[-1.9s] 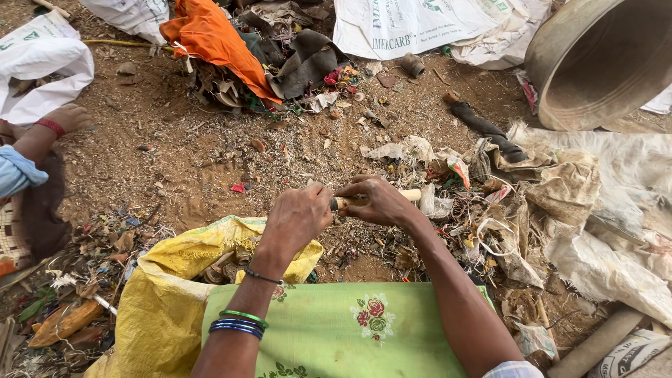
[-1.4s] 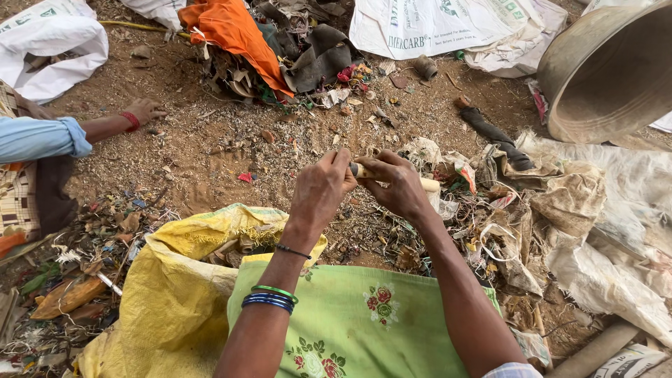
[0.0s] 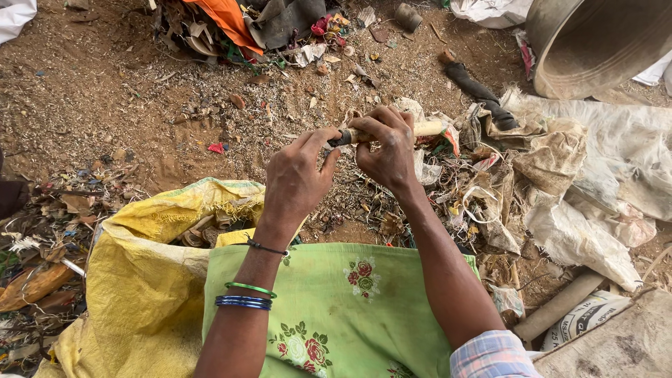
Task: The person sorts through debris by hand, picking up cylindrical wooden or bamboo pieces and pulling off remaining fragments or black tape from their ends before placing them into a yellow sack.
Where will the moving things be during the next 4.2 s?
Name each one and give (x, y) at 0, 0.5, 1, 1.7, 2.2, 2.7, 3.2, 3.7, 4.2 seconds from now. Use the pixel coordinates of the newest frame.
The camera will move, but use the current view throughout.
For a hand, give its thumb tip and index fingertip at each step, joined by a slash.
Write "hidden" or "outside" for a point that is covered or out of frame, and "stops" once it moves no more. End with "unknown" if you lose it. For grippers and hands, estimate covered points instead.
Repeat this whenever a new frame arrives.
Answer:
cream cylindrical stick with black-taped end: (386, 132) (382, 140) (379, 148) (381, 147) (357, 148) (332, 148) (336, 150) (334, 156) (324, 172)
left hand: (338, 153)/(334, 135) (329, 157)/(324, 149) (335, 159)/(325, 149) (329, 147)/(327, 142) (328, 145)/(317, 121) (306, 123)/(304, 116) (307, 124)/(327, 123) (300, 125)/(325, 130) (299, 125)/(316, 128)
right hand: (366, 139)/(352, 128) (361, 148)/(346, 139) (353, 156)/(341, 145) (344, 134)/(346, 131) (339, 140)/(334, 126) (319, 144)/(321, 125) (318, 142)/(324, 132) (313, 155)/(317, 150) (299, 164)/(303, 171)

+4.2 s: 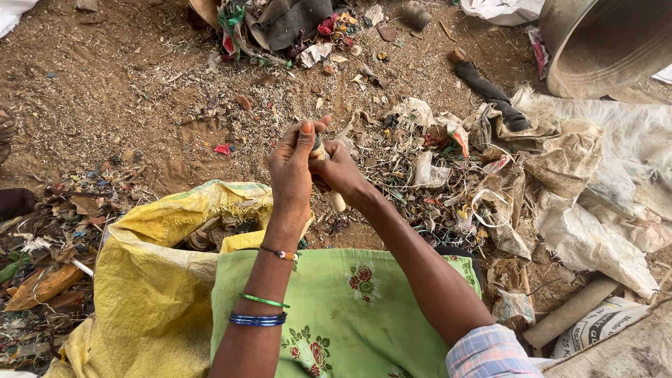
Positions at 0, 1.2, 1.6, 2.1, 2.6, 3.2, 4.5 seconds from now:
cream cylindrical stick with black-taped end: (328, 173) (380, 154) (380, 153) (345, 151) (334, 160) (348, 149) (362, 148)
left hand: (303, 127)/(321, 130) (341, 165)/(339, 138) (346, 166)/(336, 143) (324, 155)/(308, 138) (312, 140)/(310, 135) (313, 140)/(315, 135) (329, 144)/(327, 146)
right hand: (303, 165)/(307, 172) (352, 149)/(352, 145) (345, 147)/(357, 142) (316, 140)/(329, 140) (320, 168)/(328, 169) (348, 146)/(345, 141) (357, 133)/(367, 140)

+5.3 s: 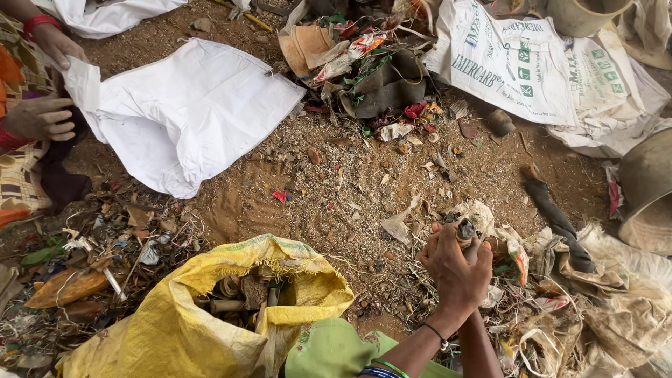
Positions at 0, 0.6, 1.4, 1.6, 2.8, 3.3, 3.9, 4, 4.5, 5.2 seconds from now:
cream cylindrical stick with black-taped end: (463, 247) (452, 228) (466, 224) (486, 234) (419, 255) (432, 250) (458, 237) (463, 244) (462, 238) (451, 240)
left hand: (485, 245)/(467, 238) (470, 225)/(455, 218) (477, 202)/(472, 224) (501, 210)/(496, 233) (402, 185)/(427, 207) (430, 198)/(443, 195) (447, 220)/(444, 204) (448, 217)/(442, 200) (431, 206)/(428, 194) (438, 205)/(440, 190)
right hand: (440, 244)/(437, 243) (425, 237)/(422, 238) (454, 237)/(452, 244) (473, 251)/(475, 252) (401, 263)/(401, 259) (419, 257)/(421, 255) (446, 258)/(460, 256) (448, 257)/(462, 255) (454, 254)/(471, 249) (439, 255)/(447, 255)

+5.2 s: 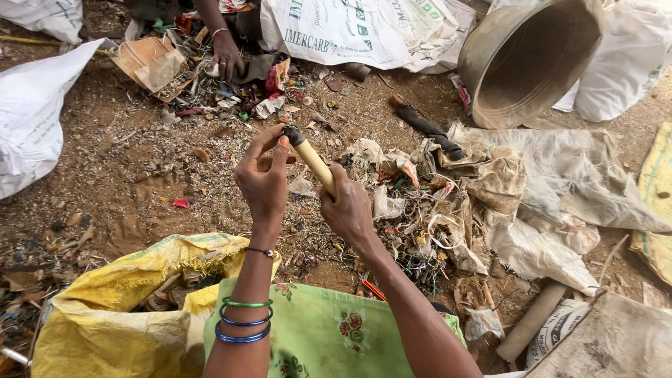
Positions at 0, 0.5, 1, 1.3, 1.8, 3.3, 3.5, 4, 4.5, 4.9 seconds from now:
cream cylindrical stick with black-taped end: (318, 168) (318, 177) (321, 184) (316, 191) (295, 189) (317, 199) (322, 202) (319, 195) (325, 186) (336, 185)
left hand: (283, 141)/(281, 129) (282, 146)/(284, 141) (290, 157)/(287, 146) (294, 164)/(288, 151) (260, 138)/(272, 145) (288, 147)/(309, 154) (293, 148)/(306, 159) (278, 157)/(290, 160) (296, 150)/(311, 143) (306, 153)/(324, 140)
right hand: (323, 187)/(329, 184) (324, 194)/(329, 188) (324, 208)/(328, 196) (313, 215)/(318, 203) (291, 210)/(296, 192) (300, 214)/(314, 217) (305, 217)/(315, 221) (315, 208)/(319, 211) (321, 198)/(326, 196) (330, 193)/(336, 200)

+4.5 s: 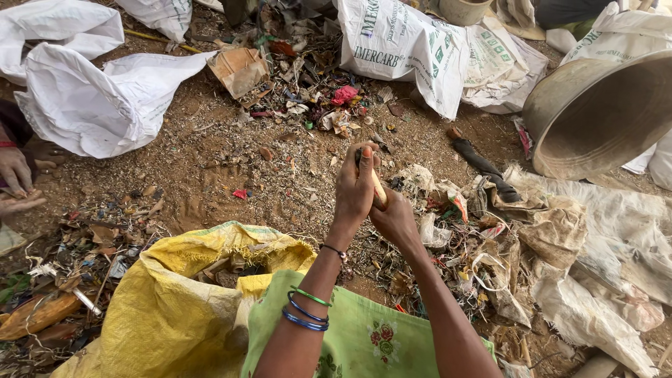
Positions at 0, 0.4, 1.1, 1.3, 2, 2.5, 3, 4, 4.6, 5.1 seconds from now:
cream cylindrical stick with black-taped end: (378, 191) (390, 192) (383, 192) (384, 193) (378, 196) (377, 199) (379, 195) (358, 165) (345, 161) (339, 160)
left hand: (363, 153)/(374, 149) (376, 156)/(390, 148) (342, 152)/(366, 163) (341, 151)/(363, 161) (347, 146)/(369, 160) (354, 143)/(371, 159) (356, 145)/(373, 155) (335, 117)/(349, 125) (323, 114)/(330, 120) (312, 115)/(321, 121)
right hand: (370, 203)/(373, 202) (379, 199)/(383, 207) (382, 198)/(389, 184) (384, 199)/(389, 187) (369, 204)/(378, 194) (367, 208)/(376, 192) (373, 204)/(380, 191) (352, 177)/(355, 164) (332, 177)/(342, 160) (328, 178)/(343, 165)

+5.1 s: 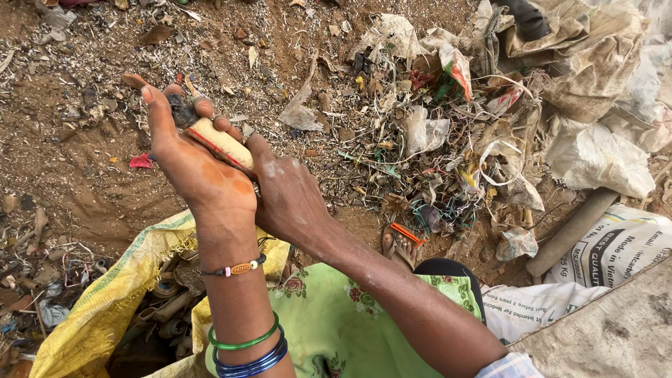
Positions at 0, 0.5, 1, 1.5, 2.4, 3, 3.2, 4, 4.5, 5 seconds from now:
cream cylindrical stick with black-taped end: (242, 160) (251, 166) (302, 240) (323, 245) (334, 212) (289, 199) (291, 201) (289, 208) (287, 211) (310, 184)
left hand: (144, 99)/(178, 94) (138, 110)/(180, 103) (180, 221)/(215, 212) (239, 172)/(276, 155) (257, 182)/(254, 165) (215, 169)/(206, 148) (208, 160)/(212, 148) (243, 158)/(233, 152) (252, 167)/(230, 158) (216, 181)/(223, 140)
right hand: (236, 189)/(255, 156) (264, 183)/(265, 150) (306, 238)/(318, 211) (303, 277)/(322, 255) (327, 232)/(343, 212) (293, 213)/(304, 179) (293, 212)/(303, 184) (290, 220)/(296, 190) (290, 219)/(296, 197) (315, 187)/(323, 169)

